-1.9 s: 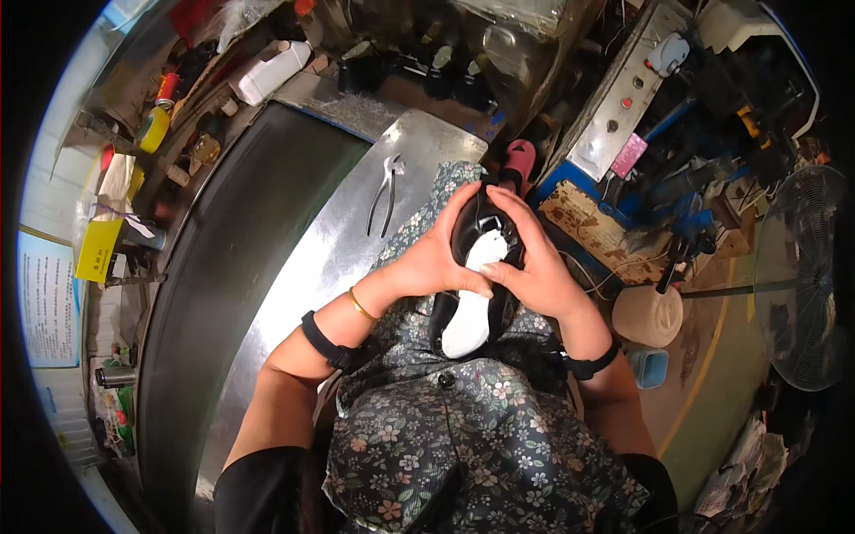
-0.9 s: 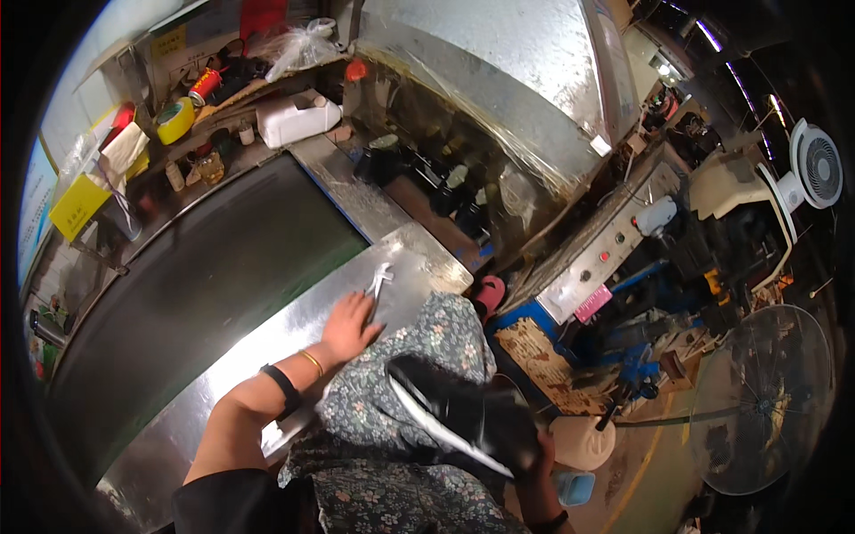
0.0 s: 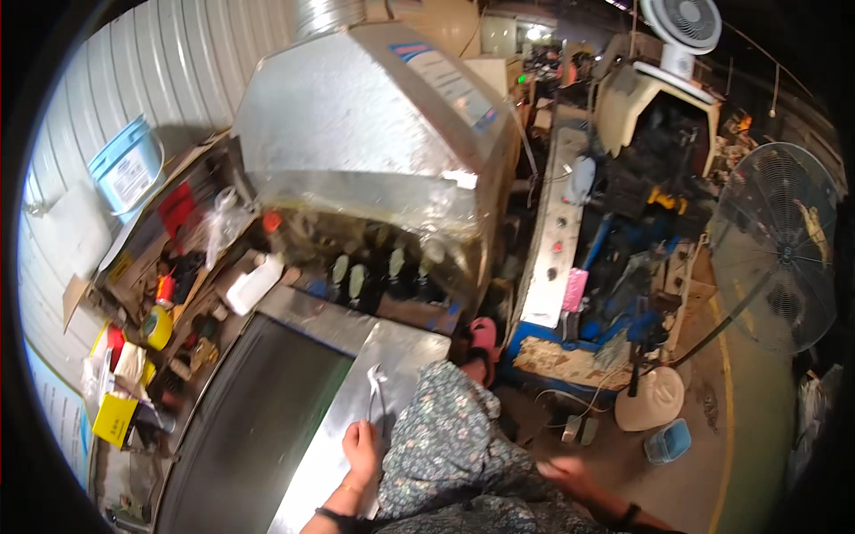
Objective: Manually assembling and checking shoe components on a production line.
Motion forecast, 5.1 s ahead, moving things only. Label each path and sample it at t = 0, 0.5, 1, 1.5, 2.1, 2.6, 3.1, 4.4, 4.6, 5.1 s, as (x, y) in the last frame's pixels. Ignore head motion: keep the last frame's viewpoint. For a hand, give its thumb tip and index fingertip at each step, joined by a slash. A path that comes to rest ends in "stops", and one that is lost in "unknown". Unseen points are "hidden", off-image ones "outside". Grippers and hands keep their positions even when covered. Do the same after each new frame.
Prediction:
left hand: (365, 422)/(374, 428) (485, 471)/(481, 467) (394, 468)/(397, 466) (472, 500)/(474, 490) (518, 484)/(521, 478) (423, 509)/(422, 493) (430, 469)/(432, 461) (525, 480)/(531, 474) (557, 514)/(562, 510) outside/(339, 524)
right hand: (538, 469)/(544, 481) (518, 453)/(523, 456) (529, 468)/(543, 474) (515, 484)/(526, 485) (574, 514)/(575, 515) (514, 479)/(496, 460) (525, 474)/(519, 465) (581, 491)/(579, 489) (597, 506)/(594, 505) (464, 492)/(471, 484)

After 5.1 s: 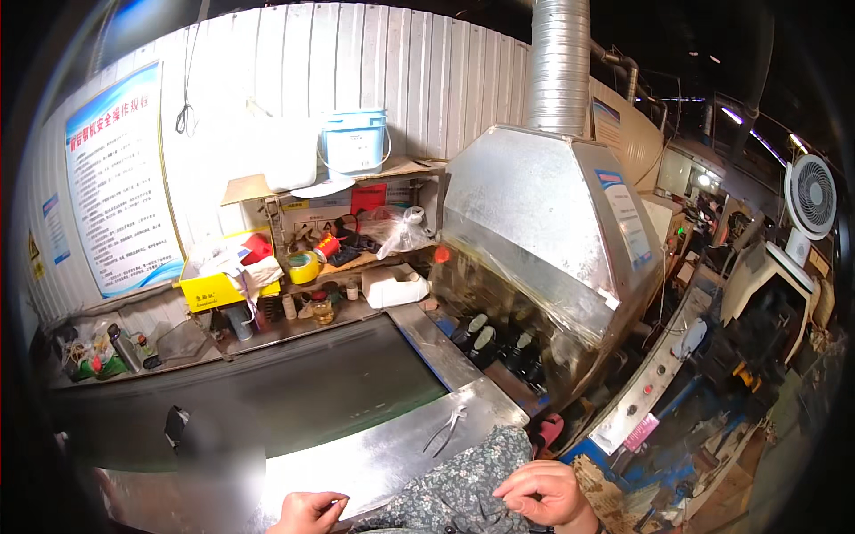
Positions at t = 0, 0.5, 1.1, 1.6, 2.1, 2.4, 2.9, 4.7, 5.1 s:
black shoe with white insole: (178, 430) (178, 430) (178, 430) (178, 430) (178, 430) (178, 430) (178, 430) (526, 485) (516, 481)
left hand: (341, 502)/(347, 495) (578, 529)/(599, 524) (357, 515)/(358, 514) (577, 520)/(590, 517) (402, 518)/(409, 509) (379, 508)/(380, 500) (557, 496)/(570, 489) (502, 443)/(506, 444) (506, 466)/(507, 439)
right hand: (505, 500)/(511, 498) outside (565, 495)/(527, 495) outside (563, 479)/(535, 491) (516, 482)/(489, 492) outside (500, 479)/(515, 463) (514, 502)/(512, 508)

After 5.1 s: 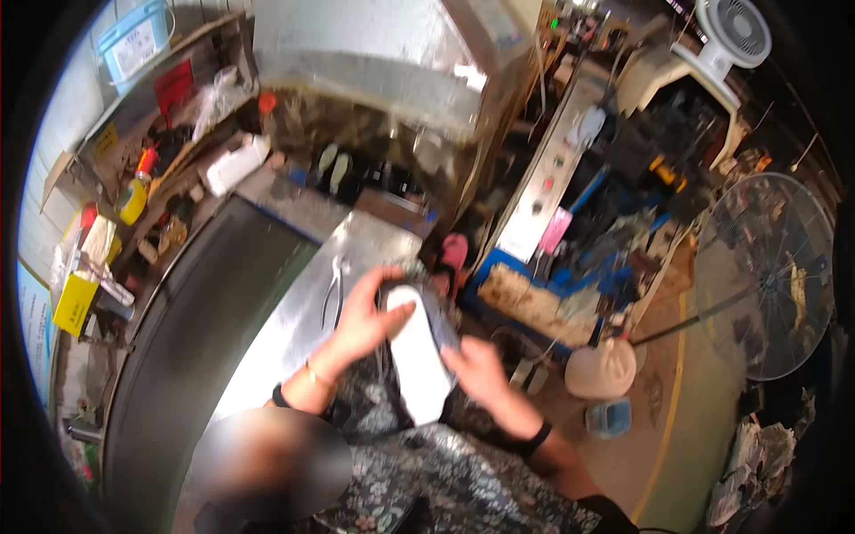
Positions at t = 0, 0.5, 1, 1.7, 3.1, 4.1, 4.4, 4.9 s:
black shoe with white insole: (418, 350) (416, 358) (417, 361) (393, 364) (405, 356) (430, 279) (369, 195) (353, 172)
left hand: (413, 315)/(402, 280) (416, 321)/(407, 290) (409, 316)/(398, 284) (381, 325)/(366, 304) (430, 349)/(425, 290) (336, 290)/(330, 276) (341, 296)/(335, 280) (338, 299)/(331, 281)
right hand: (445, 354)/(447, 360) (450, 329)/(414, 329) (441, 368)/(434, 346) (401, 357)/(425, 318) (439, 316)/(432, 292) (514, 274)/(484, 269) (367, 206)/(394, 184) (346, 204)/(358, 183)

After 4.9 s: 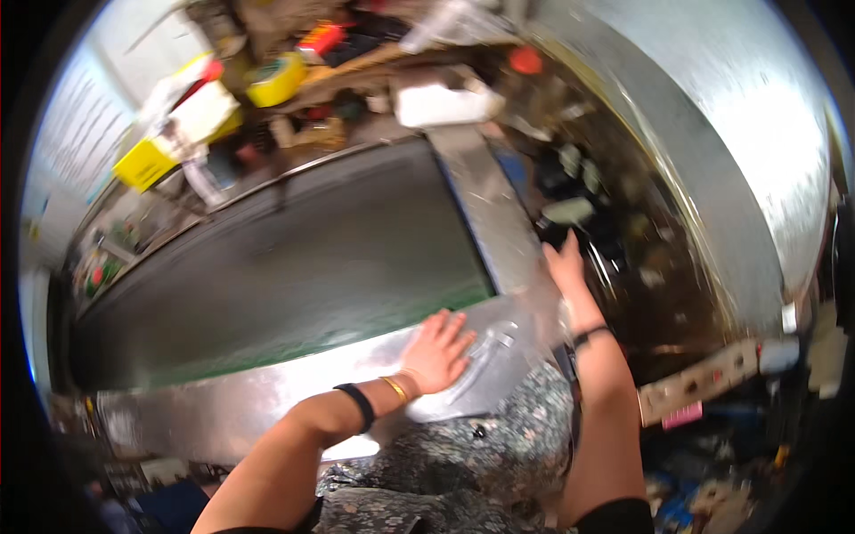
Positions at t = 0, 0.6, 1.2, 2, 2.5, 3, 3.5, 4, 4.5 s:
left hand: (459, 360)/(464, 335) (470, 352)/(474, 326) (448, 390)/(451, 361) (434, 383)/(436, 355) (436, 383)/(438, 356) (441, 391)/(444, 364) (442, 396)/(445, 369) (434, 388)/(437, 362) (428, 381)/(431, 356)
right hand: (534, 249)/(560, 231) (496, 468)/(514, 447) (496, 469)/(513, 450) (489, 473)/(503, 458) (495, 470)/(509, 455) (500, 470)/(518, 454) (497, 472)/(514, 455) (494, 471)/(509, 455) (491, 474)/(505, 459)

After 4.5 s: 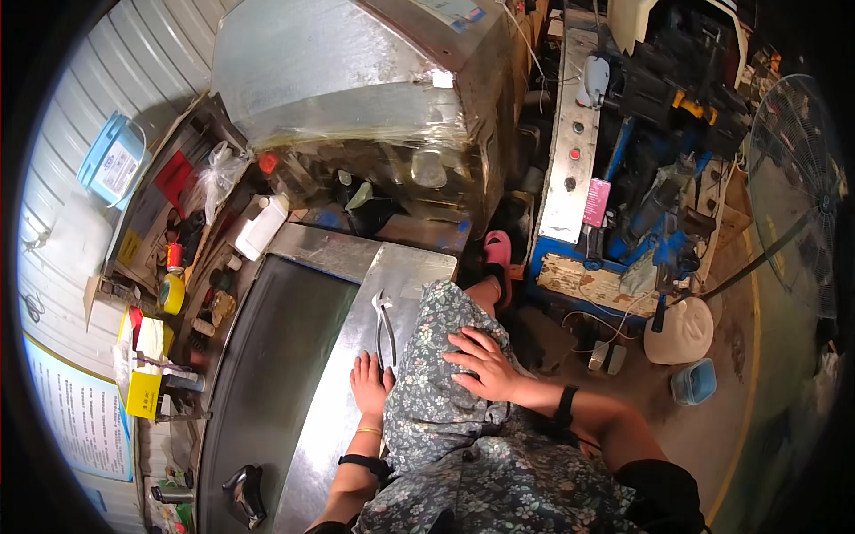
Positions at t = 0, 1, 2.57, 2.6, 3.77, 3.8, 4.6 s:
black shoe with white insole: (246, 494) (246, 494) (273, 468) (272, 469) (347, 396) (367, 393) (456, 409)
left hand: (388, 371)/(374, 356) (386, 373)/(373, 357) (262, 480)/(252, 454) (262, 479)/(252, 454) (324, 464)/(331, 441) (348, 465)/(350, 439) (418, 328)/(440, 330)
right hand: (457, 377)/(446, 356) (458, 375)/(446, 356) (462, 373)/(451, 354) (461, 373)/(451, 353) (414, 339)/(407, 303) (417, 332)/(413, 294) (432, 410)/(421, 362)

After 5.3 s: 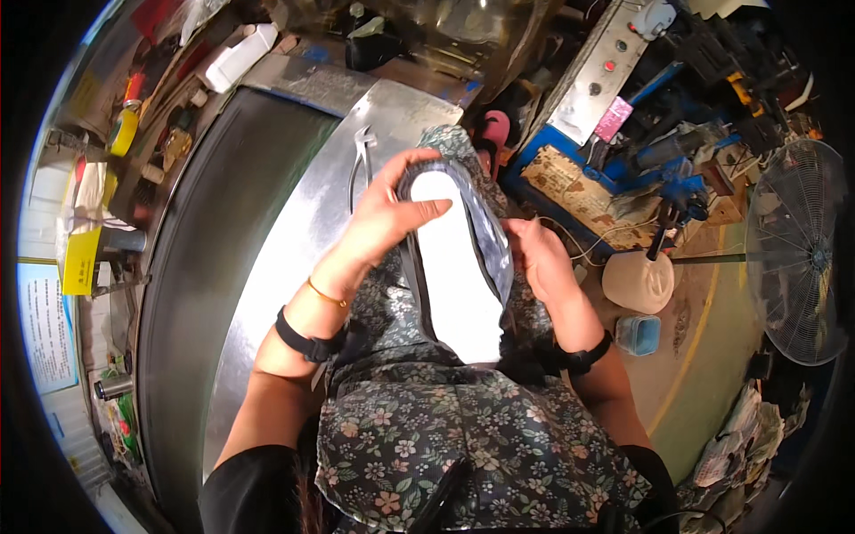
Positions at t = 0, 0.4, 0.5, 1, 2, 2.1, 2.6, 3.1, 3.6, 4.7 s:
black shoe with white insole: (454, 262) (438, 271) (437, 264) (448, 268) (421, 263) (412, 268) (435, 271) (435, 267) (433, 266) (530, 303)
left hand: (446, 204)/(440, 157) (433, 220)/(419, 175) (433, 212)/(417, 169) (437, 215)/(423, 166) (365, 216)/(390, 195) (358, 182)/(404, 170) (430, 201)/(437, 179) (457, 231)/(446, 173) (463, 250)/(430, 155) (480, 339)/(485, 279)
right hand: (507, 224)/(483, 222) (464, 250)/(456, 232) (458, 246)/(464, 216) (467, 284)/(472, 236) (426, 303)/(470, 237) (422, 311)/(460, 241) (442, 194)/(423, 180) (462, 198)/(453, 169) (456, 232)/(459, 161) (577, 292)/(554, 263)

